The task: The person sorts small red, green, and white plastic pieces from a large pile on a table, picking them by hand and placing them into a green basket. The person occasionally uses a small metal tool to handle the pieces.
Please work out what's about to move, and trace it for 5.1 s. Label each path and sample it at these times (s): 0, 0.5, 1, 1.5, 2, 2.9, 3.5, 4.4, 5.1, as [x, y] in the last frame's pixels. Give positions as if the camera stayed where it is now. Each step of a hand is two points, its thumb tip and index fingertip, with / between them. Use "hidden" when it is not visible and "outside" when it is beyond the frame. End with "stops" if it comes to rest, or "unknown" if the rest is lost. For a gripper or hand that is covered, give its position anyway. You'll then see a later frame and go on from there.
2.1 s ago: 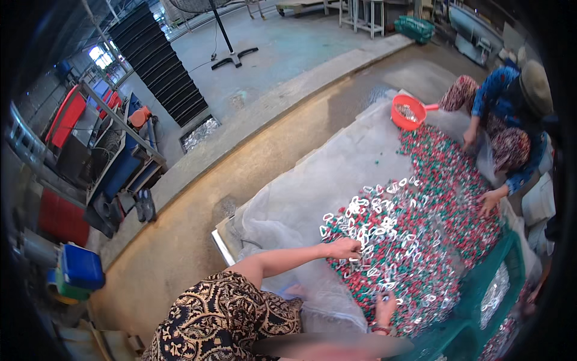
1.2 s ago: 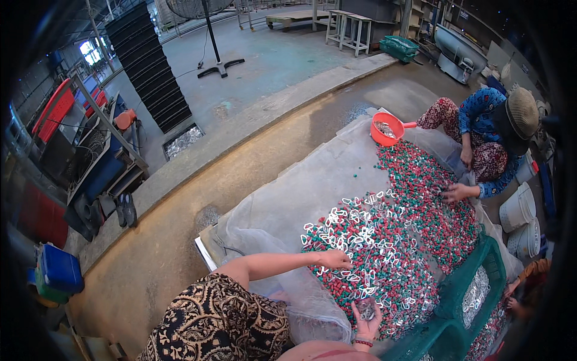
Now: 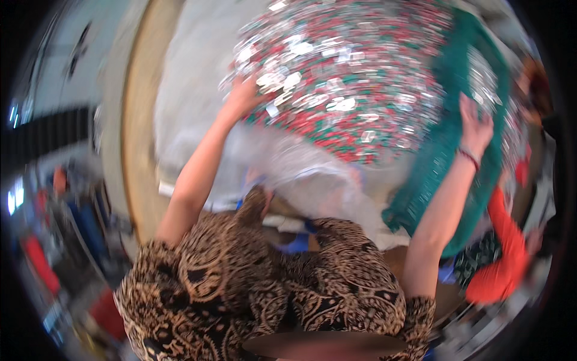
handful of silver metal loops: hidden hidden hidden hidden [360, 111] [350, 114] [336, 116] [350, 111] [349, 128]
left hand: [267, 99]/[256, 67] [292, 114]/[298, 101] [307, 102]/[315, 98] [299, 98]/[298, 78] [308, 102]/[318, 85] [295, 123]/[288, 118] [277, 91]/[286, 88] [277, 78]/[283, 78] [287, 89]/[289, 99]
right hand: [484, 111]/[473, 100] [323, 118]/[319, 104] [329, 114]/[324, 99] [334, 117]/[327, 116] [358, 111]/[353, 99] [340, 115]/[346, 122] [338, 116]/[328, 99] [339, 115]/[346, 116] [345, 112]/[341, 116]

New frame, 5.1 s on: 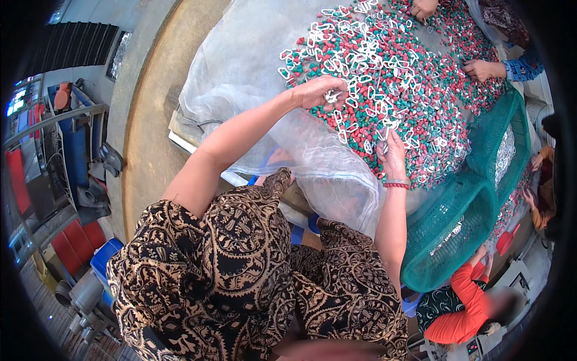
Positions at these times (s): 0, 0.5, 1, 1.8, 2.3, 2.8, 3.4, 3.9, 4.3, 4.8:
handful of silver metal loops: [383, 146] [400, 149] [390, 144] [375, 135] [403, 141] [382, 135] [393, 142] [381, 143] [377, 151] [389, 146]
left hand: [348, 87]/[345, 97] [347, 117]/[340, 109] [349, 139]/[358, 134] [346, 125]/[346, 116] [345, 126]/[338, 117] [359, 84]/[342, 88] [346, 109]/[349, 98] [369, 86]/[379, 92] [385, 135]/[389, 129] [352, 112]/[351, 107]
right hand: [386, 130]/[380, 132] [408, 133]/[405, 144] [390, 127]/[387, 130] [374, 130]/[376, 132] [416, 127]/[410, 126] [381, 118]/[377, 119] [409, 128]/[399, 116] [411, 129]/[388, 108] [389, 130]/[380, 122] [399, 131]/[391, 123]

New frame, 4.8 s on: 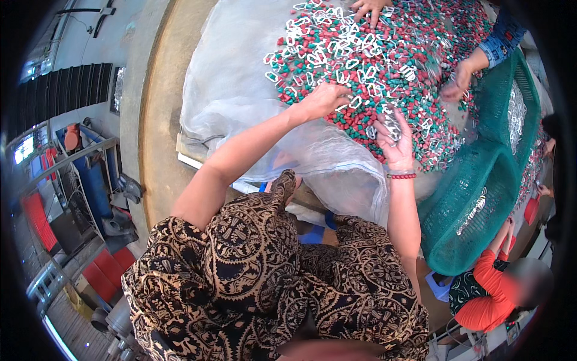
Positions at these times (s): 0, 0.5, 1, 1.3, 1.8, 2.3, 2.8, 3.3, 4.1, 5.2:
handful of silver metal loops: [391, 128] [391, 127] [369, 112] [384, 131] [394, 132] [425, 139] [379, 135] [519, 130] hidden hidden
left hand: [348, 101]/[346, 96] [334, 73]/[334, 85] [333, 96]/[320, 91] [330, 86]/[316, 91] [333, 73]/[339, 76] [343, 109]/[339, 101] [396, 152]/[411, 142] [290, 49]/[280, 31] [350, 116]/[347, 110] [364, 55]/[353, 48]
right hand: [398, 111]/[388, 105] [396, 111]/[386, 105] [358, 111]/[364, 110] [390, 116]/[381, 109] [407, 123]/[394, 109] [437, 130]/[424, 120] [394, 121]/[382, 110] [526, 148]/[519, 129] [359, 113]/[353, 95] [373, 59]/[370, 48]

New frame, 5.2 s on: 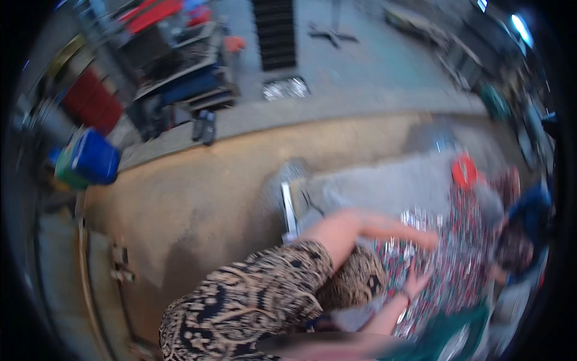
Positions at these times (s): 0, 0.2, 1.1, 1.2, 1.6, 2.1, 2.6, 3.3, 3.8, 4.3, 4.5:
handful of silver metal loops: hidden [406, 274] [391, 289] [391, 291] [391, 297] [375, 276] [376, 277] [390, 273] [384, 278] [404, 291] [400, 282]
small bunch of silver metal loops: hidden hidden hidden [385, 234] [388, 272] [395, 245] [391, 256] [393, 242] [389, 249] [391, 222] [386, 237]
left hand: [423, 257]/[423, 250] [422, 254]/[418, 251] [391, 236]/[386, 239] [398, 234]/[393, 239] [385, 278]/[385, 270] [404, 248]/[399, 250] [394, 255]/[391, 254] [405, 244]/[403, 247] [383, 255]/[386, 250] [402, 222]/[401, 226] [386, 246]/[383, 240]
right hand: [425, 261]/[426, 256] [414, 270]/[414, 260] [402, 285]/[399, 283] [403, 290]/[399, 284] [404, 301]/[403, 290] [372, 274]/[376, 276] [374, 275]/[374, 279] [389, 271]/[393, 272] [383, 276]/[385, 279] [410, 285]/[410, 286] [398, 278]/[402, 281]

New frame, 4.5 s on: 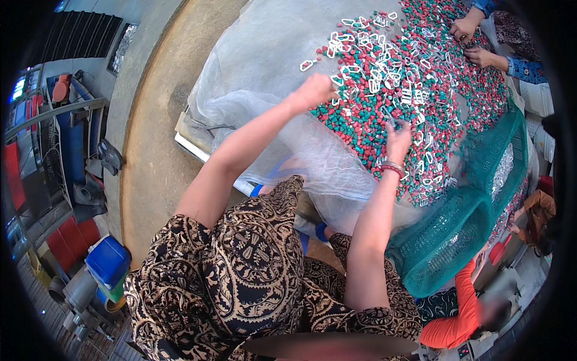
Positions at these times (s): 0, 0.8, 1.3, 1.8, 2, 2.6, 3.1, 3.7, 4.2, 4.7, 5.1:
handful of silver metal loops: [395, 125] [387, 136] [389, 140] [366, 133] [342, 135] [382, 119] [358, 121] [381, 104] [360, 118] [380, 126] [363, 163]
small bunch of silver metal loops: [332, 86] [316, 91] [311, 82] [300, 117] [316, 90] hidden hidden [355, 88] [303, 79] hidden hidden
left hand: [339, 97]/[332, 91] [319, 94]/[323, 86] [323, 66]/[319, 75] [316, 119]/[308, 119] [332, 85]/[328, 90] [325, 108]/[326, 100] [333, 100]/[311, 93] [356, 93]/[357, 88] [317, 64]/[315, 71] [307, 75]/[301, 68] [313, 84]/[292, 82]
right hand: [389, 123]/[397, 122] [403, 125]/[390, 113] [403, 133]/[399, 121] [373, 120]/[367, 106] [339, 119]/[336, 114] [377, 119]/[385, 108] [354, 110]/[358, 120] [376, 97]/[383, 95] [367, 102]/[364, 105] [398, 117]/[387, 115] [375, 153]/[373, 132]

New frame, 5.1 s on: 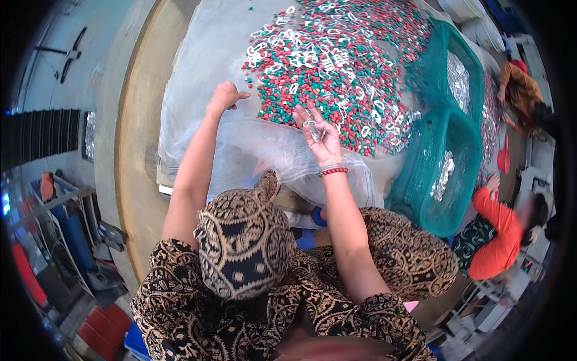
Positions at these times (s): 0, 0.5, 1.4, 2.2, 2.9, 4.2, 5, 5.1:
handful of silver metal loops: [316, 132] [313, 118] [407, 108] hidden hidden hidden hidden hidden
white mesh net sheet: [266, 149] [266, 149] [266, 149] [267, 151] [299, 112] [268, 162] stops
left hand: [250, 94]/[234, 100] [283, 24]/[258, 18] [275, 88]/[292, 73] [291, 198]/[312, 170] [305, 102]/[300, 98] [312, 91]/[316, 75] [307, 76]/[308, 64] [308, 73]/[314, 72]
right hand: [320, 117]/[310, 102] [327, 102]/[309, 89] [423, 113]/[416, 100] [345, 192]/[360, 171] [366, 188]/[363, 172] [336, 139]/[336, 131] [328, 124]/[325, 119] [341, 118]/[337, 114]

